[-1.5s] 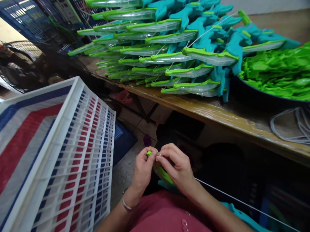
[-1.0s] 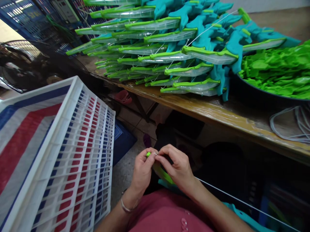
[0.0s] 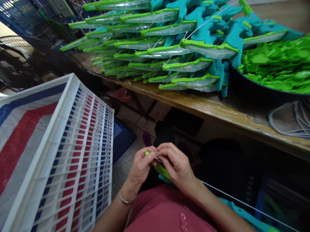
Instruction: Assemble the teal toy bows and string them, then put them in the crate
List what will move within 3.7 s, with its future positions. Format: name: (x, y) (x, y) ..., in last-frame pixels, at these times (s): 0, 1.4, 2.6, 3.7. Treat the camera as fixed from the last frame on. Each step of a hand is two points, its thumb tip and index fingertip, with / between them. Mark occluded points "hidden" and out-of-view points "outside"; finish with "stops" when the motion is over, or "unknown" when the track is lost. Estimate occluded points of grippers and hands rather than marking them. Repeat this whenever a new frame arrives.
teal and green toy bow: (196, 193) (199, 195) (203, 197) (215, 211)
white bow string: (218, 189) (218, 190) (230, 196) (264, 227)
left hand: (157, 152)/(158, 158) (158, 151)/(158, 158) (160, 152)/(160, 161) (165, 157)/(164, 165)
right hand: (162, 155)/(157, 158) (163, 155)/(160, 157) (176, 157)/(174, 162) (196, 167)/(196, 169)

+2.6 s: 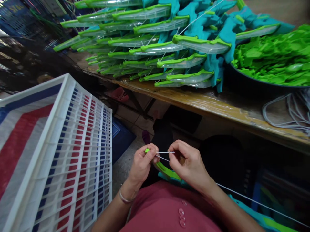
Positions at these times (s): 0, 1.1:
teal and green toy bow: (199, 189) (210, 201)
white bow string: (223, 187) (254, 213)
right hand: (172, 153)/(171, 157) (191, 161)/(191, 163)

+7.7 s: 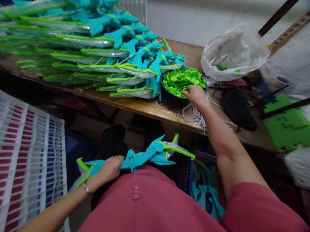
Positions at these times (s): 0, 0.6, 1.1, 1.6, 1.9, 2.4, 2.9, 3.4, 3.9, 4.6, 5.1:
teal and green toy bow: (131, 160) (129, 160) (131, 158) (131, 156) (131, 154) (131, 152) (131, 152) (131, 153) (132, 154) (134, 155) (134, 158)
small green plastic cap: hidden hidden (130, 151) (132, 153) (130, 153) (130, 152) (131, 154) (130, 154) (131, 157) (134, 160) (133, 163)
left hand: (117, 170)/(124, 166) (122, 168)/(127, 155) (128, 162)/(129, 152) (132, 160)/(132, 150) (132, 159)/(132, 151) (133, 156)/(131, 152) (133, 158)/(130, 154) (133, 157)/(130, 155) (131, 161)/(129, 155) (132, 161)/(131, 158) (132, 167)/(131, 162)
right hand: (185, 89)/(187, 94) (178, 87)/(178, 87) (133, 152)/(131, 151) (136, 161)/(130, 158) (135, 160)/(128, 158) (135, 159)/(127, 157) (134, 160)/(130, 158) (135, 160)/(129, 158) (133, 159)/(130, 150) (134, 160)/(134, 155) (132, 165)/(131, 158)

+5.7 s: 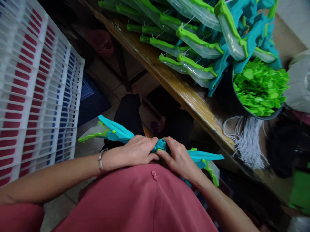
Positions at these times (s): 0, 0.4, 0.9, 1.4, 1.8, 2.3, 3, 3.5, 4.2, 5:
teal and green toy bow: (160, 146) (167, 144) (164, 138) (162, 140) (161, 140) (162, 139) (154, 142) (158, 140) (158, 150) (155, 153)
small green plastic cap: (159, 151) (169, 146) (166, 141) (165, 146) (163, 144) (162, 143) (152, 144) (157, 145) hidden hidden
small green plastic cap: hidden hidden hidden hidden hidden hidden hidden hidden (168, 144) (160, 154)
left hand: (157, 154)/(156, 146) (156, 152)/(155, 153) (166, 151)/(160, 134) (163, 150)/(159, 137) (161, 149)/(159, 143) (160, 146)/(158, 143) (154, 144)/(152, 142) (152, 132)/(158, 135) (151, 147)/(161, 138) (153, 156)/(164, 146)
right hand: (158, 149)/(160, 146) (168, 140)/(168, 141) (168, 135)/(167, 127) (168, 141)/(169, 130) (163, 143)/(167, 134) (161, 142)/(165, 137) (253, 117)/(246, 117) (247, 100)/(246, 101) (174, 141)/(170, 143) (167, 161)/(159, 157)

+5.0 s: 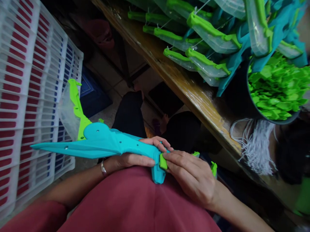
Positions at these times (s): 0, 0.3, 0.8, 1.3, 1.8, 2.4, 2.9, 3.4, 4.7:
teal and green toy bow: (157, 162) (158, 163) (157, 163) (157, 165) (160, 162) (162, 165) (163, 160) (153, 140) (158, 148)
small green plastic cap: (163, 162) (163, 162) (163, 162) (161, 163) (163, 156) (162, 156) (157, 149) (152, 142) (155, 151)
left hand: (155, 166)/(167, 153) (157, 166)/(168, 155) (157, 165)/(168, 156) (155, 177)/(166, 160) (158, 163)/(164, 151) (157, 174)/(162, 159) (160, 167)/(162, 159) (151, 130)/(153, 132) (156, 139)/(160, 138)
right hand: (170, 171)/(162, 166) (167, 178)/(162, 165) (166, 173)/(162, 168) (165, 182)/(160, 170) (156, 175)/(166, 169) (156, 175)/(165, 163) (163, 171)/(170, 165) (227, 127)/(226, 131) (169, 131)/(159, 128)

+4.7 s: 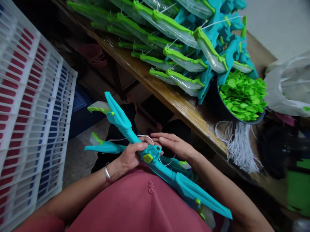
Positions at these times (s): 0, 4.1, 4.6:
teal and green toy bow: (151, 155) hidden (133, 141)
small green plastic cap: (148, 158) hidden (131, 149)
left hand: (147, 146)/(151, 145) outside/(32, 90) outside

